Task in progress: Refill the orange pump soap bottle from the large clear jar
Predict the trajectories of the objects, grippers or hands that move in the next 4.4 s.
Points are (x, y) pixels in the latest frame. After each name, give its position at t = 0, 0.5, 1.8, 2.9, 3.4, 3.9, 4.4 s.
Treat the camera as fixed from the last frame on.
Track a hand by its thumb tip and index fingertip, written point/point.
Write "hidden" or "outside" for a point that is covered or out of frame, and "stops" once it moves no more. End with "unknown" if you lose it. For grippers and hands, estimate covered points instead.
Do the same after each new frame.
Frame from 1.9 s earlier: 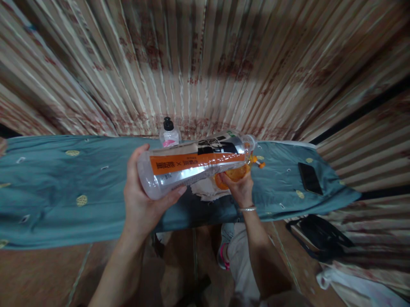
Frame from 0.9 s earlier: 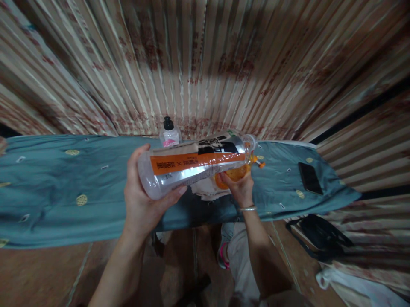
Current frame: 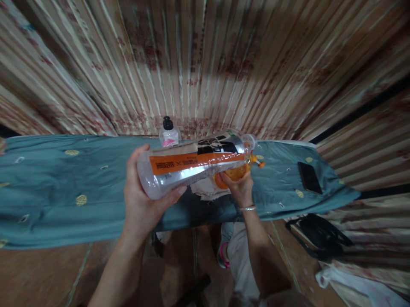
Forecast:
large clear plastic bottle with orange and silver label: (195, 162) (194, 162) (195, 162) (194, 165) (189, 163) (189, 170) (184, 166)
left hand: (185, 186)/(150, 146) (186, 186)/(150, 145) (186, 187)/(150, 146) (175, 177)/(166, 162) (162, 179)/(165, 169) unknown
right hand: (221, 171)/(237, 165) (221, 172)/(237, 165) (221, 172)/(237, 165) (231, 177)/(267, 154) (205, 184)/(215, 165) (180, 181)/(185, 170) (168, 181)/(182, 166)

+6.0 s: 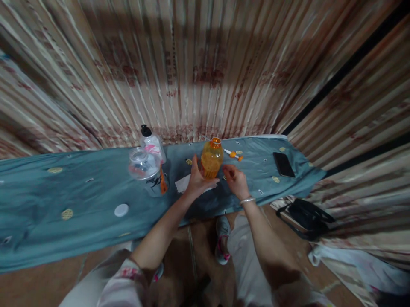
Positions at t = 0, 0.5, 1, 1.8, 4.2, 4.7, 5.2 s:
orange soap bottle: (212, 159) (203, 158) (198, 162) (190, 169) hidden (190, 168) (190, 169)
white tissue: (190, 184) (190, 184) (202, 181) (205, 161) (199, 167) (202, 158) (205, 168)
left hand: (219, 180)/(197, 155) (207, 163)/(201, 156) unknown
right hand: (226, 170)/(222, 168) (220, 176)/(217, 170) (203, 180)/(204, 176) (208, 158)/(209, 160) (201, 175)/(199, 179) (198, 171)/(210, 174) (203, 180)/(201, 172)

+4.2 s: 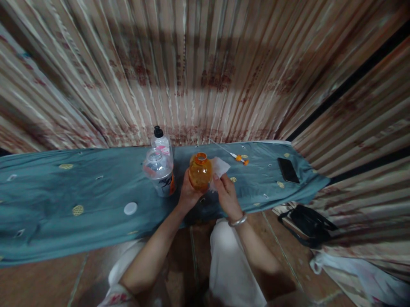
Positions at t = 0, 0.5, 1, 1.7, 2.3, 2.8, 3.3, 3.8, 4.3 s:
orange soap bottle: hidden (203, 169) (202, 171) (202, 170) (203, 168) (207, 169) (208, 169) (198, 166) (193, 167)
white tissue: (218, 169) (220, 161) (222, 171) (220, 170) (219, 167) (203, 148) (210, 161) (215, 171) (219, 198)
right hand: (212, 177)/(209, 181) (209, 173)/(219, 176) (213, 182)/(210, 174) (211, 183)/(212, 169) (210, 180)/(211, 165) (212, 147)/(211, 154) (217, 166)/(212, 171) (211, 172)/(209, 179) (223, 187)/(218, 191)

